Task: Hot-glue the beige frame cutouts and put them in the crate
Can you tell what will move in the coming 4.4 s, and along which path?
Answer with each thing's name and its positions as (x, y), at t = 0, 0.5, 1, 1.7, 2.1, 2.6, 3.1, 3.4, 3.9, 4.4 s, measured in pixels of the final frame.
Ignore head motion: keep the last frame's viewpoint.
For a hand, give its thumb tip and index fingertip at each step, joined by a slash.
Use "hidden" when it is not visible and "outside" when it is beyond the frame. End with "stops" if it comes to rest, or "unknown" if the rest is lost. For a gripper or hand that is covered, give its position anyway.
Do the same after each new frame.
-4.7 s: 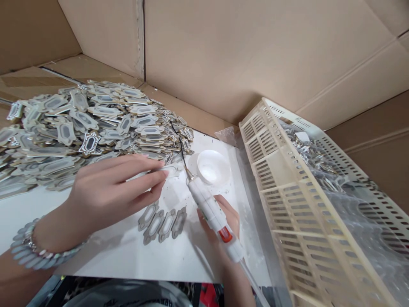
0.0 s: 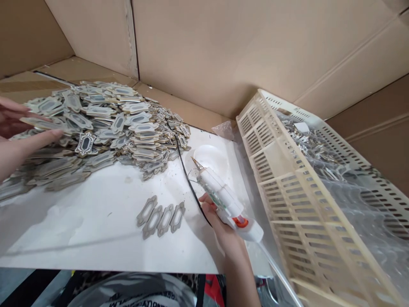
white hot glue gun: (225, 199) (225, 198) (225, 198) (224, 197) (222, 202) (207, 215) (204, 213) (204, 212) (204, 212) (209, 206)
beige frame cutout: (147, 211) (147, 211) (147, 211) (134, 207) (138, 191) (158, 170) stops
right hand: (203, 204)/(203, 207) (204, 204)/(205, 206) (203, 203)/(203, 205) (204, 203)/(201, 203) (199, 205)/(201, 213) (192, 212)/(192, 224) (191, 212)/(197, 226) (192, 212)/(200, 226) (194, 211)/(203, 226) (196, 206)/(199, 216)

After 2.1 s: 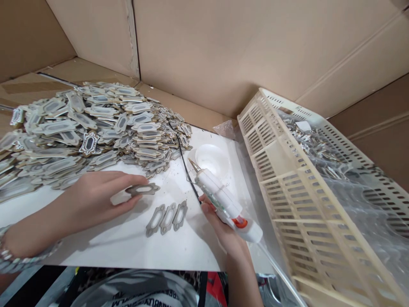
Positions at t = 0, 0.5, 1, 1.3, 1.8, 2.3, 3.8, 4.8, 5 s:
white hot glue gun: (224, 200) (209, 213) (207, 211) (206, 211) (206, 210) (211, 205) (232, 200) (202, 225) (203, 224)
beige frame cutout: (142, 189) (161, 169) (160, 169) (160, 169) (160, 169) (160, 169) (186, 226) (135, 196) (137, 197)
left hand: (140, 191)/(147, 186) (157, 174)/(156, 179) (157, 173)/(155, 178) (156, 173)/(155, 177) (156, 174)/(158, 179) (157, 175)/(161, 180) (185, 229)/(188, 203) (147, 201)/(138, 185) (147, 203)/(138, 187)
right hand: (201, 203)/(203, 211) (195, 210)/(194, 222) (193, 210)/(199, 224) (194, 210)/(202, 224) (196, 210)/(205, 224) (198, 204)/(202, 214) (209, 218)/(197, 206) (185, 231)/(196, 239) (185, 230)/(199, 240)

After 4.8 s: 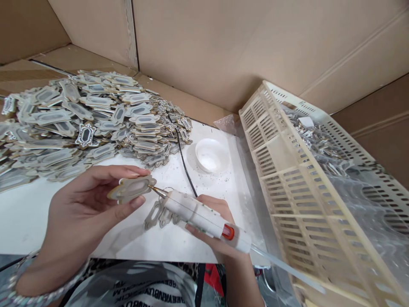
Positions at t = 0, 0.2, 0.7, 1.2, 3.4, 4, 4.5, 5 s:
white hot glue gun: (201, 218) (202, 218) (203, 217) (205, 217) (260, 206) (261, 207) (257, 207) (256, 208)
beige frame cutout: (132, 188) (133, 189) (134, 191) (132, 189) (52, 145) stops
left hand: (145, 194)/(135, 177) (145, 196)/(135, 180) (145, 197)/(136, 181) (141, 195)/(132, 181) (116, 183)/(115, 178) (132, 197)/(150, 194) (101, 257)/(129, 237) (90, 258)/(124, 248)
right hand: (184, 224)/(195, 233) (184, 224)/(198, 233) (186, 223)/(205, 232) (185, 222)/(205, 232) (228, 208)/(225, 216) (228, 209)/(224, 215) (225, 210)/(221, 217) (224, 211)/(222, 217)

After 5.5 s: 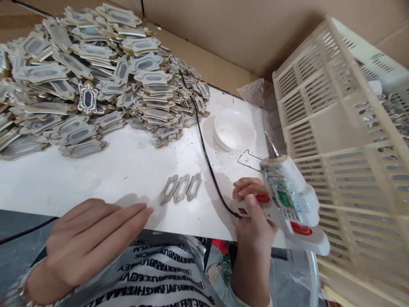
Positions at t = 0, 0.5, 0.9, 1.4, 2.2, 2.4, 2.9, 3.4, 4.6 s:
white hot glue gun: (289, 193) (288, 193) (286, 194) (286, 195) (244, 216) (229, 213) (222, 205) (223, 205) hidden
beige frame cutout: (169, 189) (169, 189) (169, 189) (170, 188) (173, 151) (175, 147) (173, 150) (170, 150) (219, 206)
left hand: (131, 222)/(146, 217) (158, 195)/(165, 197) (158, 195)/(169, 197) (170, 196)/(165, 182) (159, 164)/(170, 158) (157, 165)/(172, 156) (160, 168)/(173, 163) (157, 167)/(171, 163) (215, 192)/(226, 196)
right hand: (245, 193)/(241, 199) (243, 193)/(240, 198) (242, 193)/(239, 199) (243, 192)/(238, 199) (214, 208)/(211, 209) (214, 202)/(209, 211) (213, 199)/(208, 209) (212, 199)/(210, 210) unknown

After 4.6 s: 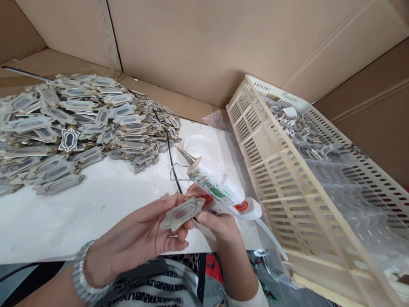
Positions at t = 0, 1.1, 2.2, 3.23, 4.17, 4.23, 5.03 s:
white hot glue gun: hidden (196, 213) (197, 215) (210, 197) (214, 197) (213, 197) (191, 217)
beige frame cutout: (183, 213) (123, 185) (116, 187) (38, 150) (65, 157) stops
beige frame cutout: (160, 209) (160, 209) (160, 209) (160, 209) (161, 209) (161, 208) (133, 179)
left hand: (177, 201)/(191, 205) (135, 189)/(121, 169) (136, 190)/(108, 171) (55, 145)/(30, 144) (156, 221)/(160, 207) (153, 215)/(158, 204) (126, 191)/(134, 183)

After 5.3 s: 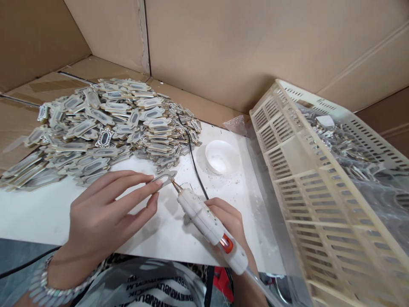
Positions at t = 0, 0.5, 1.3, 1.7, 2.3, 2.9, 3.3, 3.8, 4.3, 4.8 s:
white hot glue gun: (207, 223) (204, 220) (204, 221) (206, 222) (210, 222) (233, 215) (237, 218) (243, 222) (221, 229) (213, 230)
beige frame cutout: (160, 180) (161, 181) (160, 181) (159, 182) (159, 184) (197, 225) (206, 231) (206, 241) (159, 193) (157, 193)
left hand: (151, 191)/(161, 185) (151, 192)/(160, 187) (149, 191)/(158, 188) (150, 196)/(162, 187) (150, 200)/(163, 189) (187, 231)/(200, 225) (204, 214)/(212, 219) (199, 229)/(213, 232) (168, 195)/(152, 176) (166, 196)/(155, 181)
right hand: (202, 219)/(192, 225) (203, 219)/(194, 226) (200, 218)/(192, 223) (201, 219)/(193, 224) (206, 219)/(199, 229) (204, 230)/(204, 216) unknown

